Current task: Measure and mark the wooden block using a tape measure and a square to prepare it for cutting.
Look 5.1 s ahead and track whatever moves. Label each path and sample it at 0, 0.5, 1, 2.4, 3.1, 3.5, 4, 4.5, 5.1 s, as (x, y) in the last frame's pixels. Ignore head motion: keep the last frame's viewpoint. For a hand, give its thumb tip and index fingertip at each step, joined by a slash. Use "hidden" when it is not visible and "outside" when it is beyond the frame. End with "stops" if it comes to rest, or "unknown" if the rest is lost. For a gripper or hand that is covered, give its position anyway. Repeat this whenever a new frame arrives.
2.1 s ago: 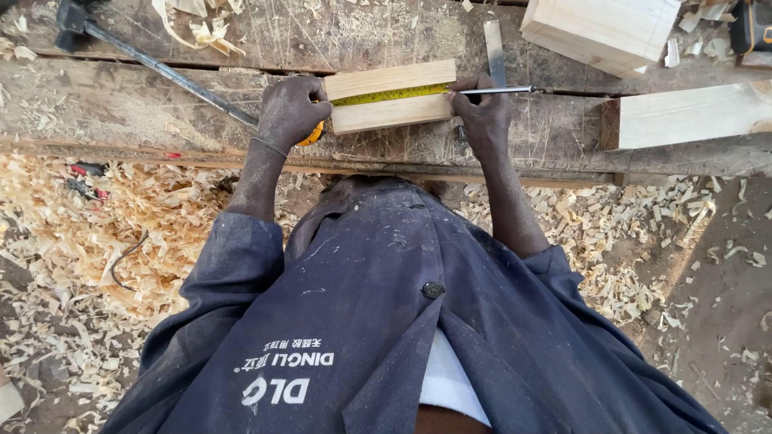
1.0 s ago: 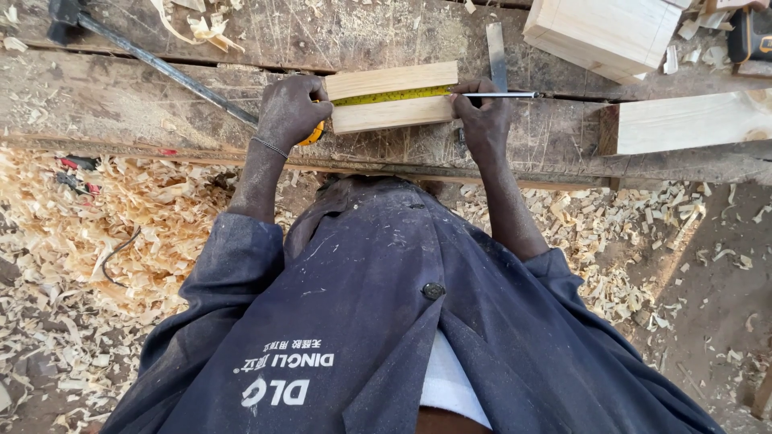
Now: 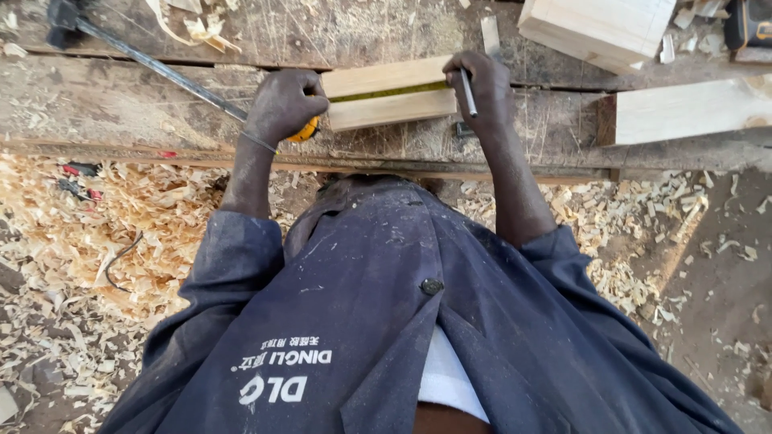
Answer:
orange tape measure: (300, 125) (281, 125) (285, 125) (284, 124) (299, 123) stops
silver pen: (467, 92) (466, 89) (466, 89) (463, 92) (459, 93) (455, 86) (387, 91) stops
left hand: (320, 104)/(324, 108) (309, 107)/(302, 110) (311, 106)/(305, 109) (311, 106)/(303, 109) (321, 104)/(321, 105) (318, 106)/(318, 106) (321, 105)/(318, 106) (329, 106)/(319, 100) (324, 106)/(317, 107)
right hand: (454, 69)/(446, 72) (443, 73)/(438, 78) (445, 73)/(436, 77) (444, 76)/(436, 78) (444, 79)/(436, 76) (449, 58)/(443, 40) (357, 95)/(352, 96) stops

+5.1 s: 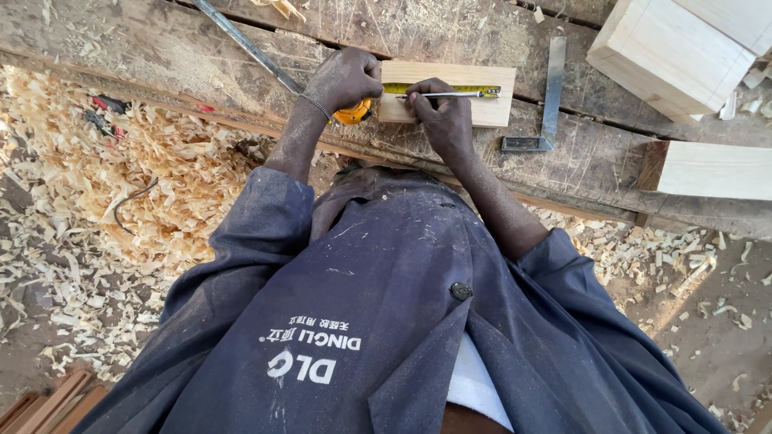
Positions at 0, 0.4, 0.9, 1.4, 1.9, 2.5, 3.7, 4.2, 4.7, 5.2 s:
orange tape measure: (352, 108) (353, 109) (352, 109) (341, 72) stops
silver pen: (440, 95) (442, 96) (519, 81) (576, 117) (552, 110) (540, 116) (558, 105) (564, 108) (555, 107) (555, 103)
metal try square: (551, 107) (551, 107) (551, 107) (571, 112) (557, 97) (539, 94) (530, 88) (526, 86) (528, 85) (517, 83)
left hand: (376, 93)/(370, 93) (379, 94)/(370, 89) (376, 88)/(371, 89) (358, 36)/(360, 46) (468, 135)/(488, 75) (458, 147)/(493, 105) (460, 146)/(491, 104) (458, 150)/(492, 103) (459, 147)/(491, 102) (458, 149)/(496, 97)
right hand: (414, 94)/(408, 94) (414, 93)/(408, 92) (489, 103)/(480, 110) (542, 133)/(565, 139) (528, 129)/(523, 129) (499, 122)/(506, 129) (544, 126)/(525, 132) (553, 96)/(540, 100) (537, 100)/(523, 105) (537, 90)/(519, 96)

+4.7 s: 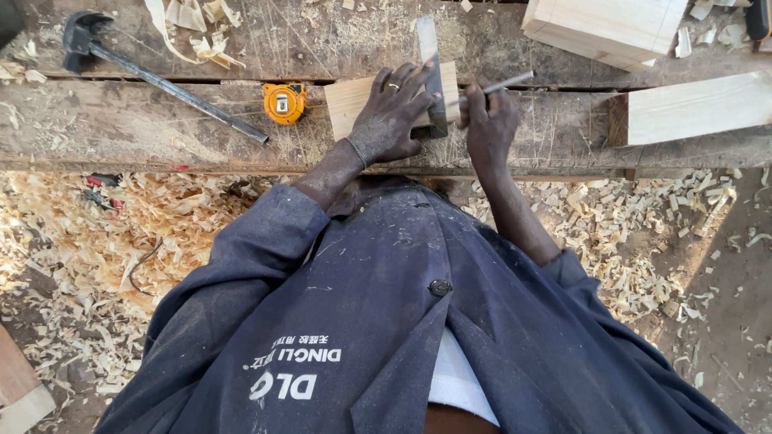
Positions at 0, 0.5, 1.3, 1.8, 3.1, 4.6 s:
silver pen: (495, 88) (491, 85) (464, 111) (504, 127) (475, 122) (475, 117)
metal try square: (433, 84) (433, 85) (436, 85) (480, 85) (448, 85) (448, 76)
left hand: (418, 147)/(436, 97) (419, 149)/(439, 91) (424, 150)/(441, 95) (423, 110)/(420, 103) (421, 147)/(444, 120) (422, 140)/(447, 113)
right hand: (474, 86)/(464, 93) (469, 77)/(456, 86) (448, 124)/(443, 129) (489, 133)/(480, 133) (452, 130)/(452, 137) (453, 125)/(452, 132)

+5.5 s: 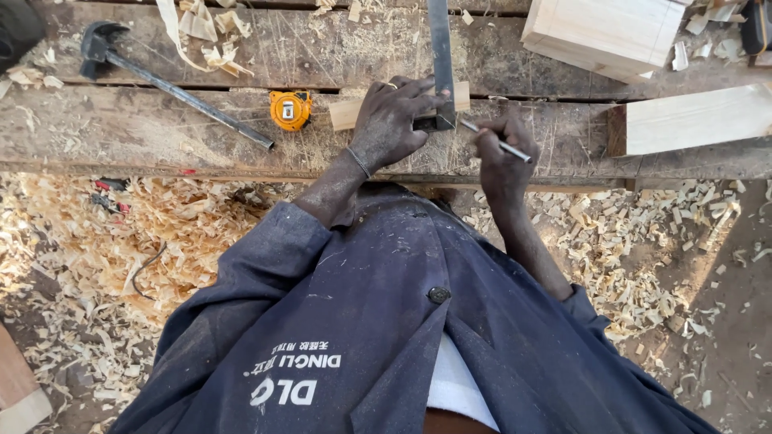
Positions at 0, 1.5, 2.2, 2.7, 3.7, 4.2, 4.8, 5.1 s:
short pale wooden block: (401, 106) (394, 94) (396, 95) (396, 94) (394, 97) (390, 99) (401, 116) (409, 132)
silver pen: (497, 142) (488, 164) (460, 125) (510, 128) (494, 105) (473, 88) (477, 144) (504, 169)
metal try square: (443, 72) (491, 90) (435, 60) (436, 59) (434, 58) (433, 54) (448, 83) (480, 105)
left hand: (421, 128)/(446, 99) (415, 109)/(418, 68) (433, 117)/(443, 86) (435, 119)/(443, 89) (437, 117)/(440, 88) (438, 114)/(446, 73) (418, 128)/(420, 71) (414, 163)/(428, 104)
right hand: (489, 129)/(481, 133) (483, 140)/(469, 133) (453, 101)/(437, 123) (534, 114)/(489, 115) (481, 92)/(479, 98) (461, 78)/(464, 82) (461, 129)/(451, 129) (488, 150)/(478, 147)

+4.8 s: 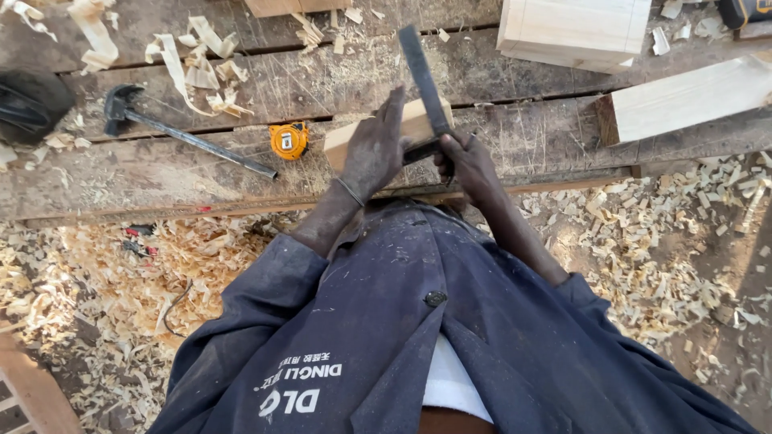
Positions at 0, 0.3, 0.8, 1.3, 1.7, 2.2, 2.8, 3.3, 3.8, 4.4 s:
short pale wooden block: (388, 133) (399, 147) (391, 128) stops
silver pen: (466, 149) (496, 170) (453, 148) (450, 145) (452, 145) (500, 126) (467, 93) (457, 69) stops
metal try square: (429, 96) (464, 113) (418, 108) (419, 104) (421, 103) (420, 106) (418, 96) (421, 100) (420, 96) (421, 92)
left hand: (407, 142)/(399, 89) (408, 175)/(413, 119) (427, 170)/(421, 102) (430, 159)/(433, 118) (425, 161)/(434, 121) (429, 171)/(431, 121) (425, 148)/(431, 113) (425, 143)/(434, 115) (425, 137)/(433, 110) (426, 147)/(433, 114)
right hand: (448, 137)/(439, 139) (478, 154)/(468, 153) (435, 141)/(430, 157) (431, 143)/(429, 155) (432, 142)/(431, 156) (513, 102)/(489, 120) (448, 74)/(452, 86) (443, 51)/(434, 61) (442, 49)/(432, 60) (444, 46)/(432, 51)

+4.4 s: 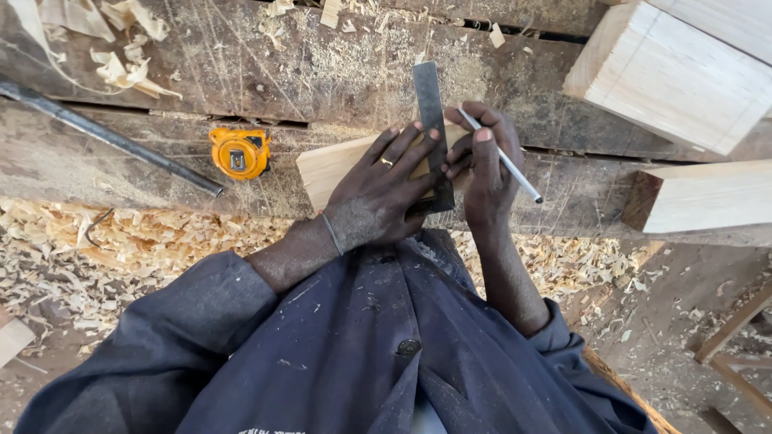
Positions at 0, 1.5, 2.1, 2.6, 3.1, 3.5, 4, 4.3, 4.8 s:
short pale wooden block: (384, 172) (385, 165) (389, 179) (471, 228) (394, 186) (394, 164) (397, 161) stops
silver pen: (499, 153) (497, 208) (561, 233) (565, 245) (497, 209) (474, 190) (479, 187) stops
metal try square: (433, 135) (433, 148) (554, 188) (578, 196) (474, 166) (443, 148) (447, 146) stops
left hand: (422, 218)/(442, 172) (423, 209)/(438, 177) (452, 217)/(464, 140) (448, 235)/(385, 167) (327, 218)/(298, 172) (426, 221)/(455, 160) (428, 214)/(455, 160) stops
right hand: (488, 127)/(467, 104) (475, 210)/(464, 217) (538, 230)/(525, 233) (549, 237)/(533, 240) (477, 216)/(465, 224) (452, 197)/(449, 207) (457, 195)/(447, 205) stops

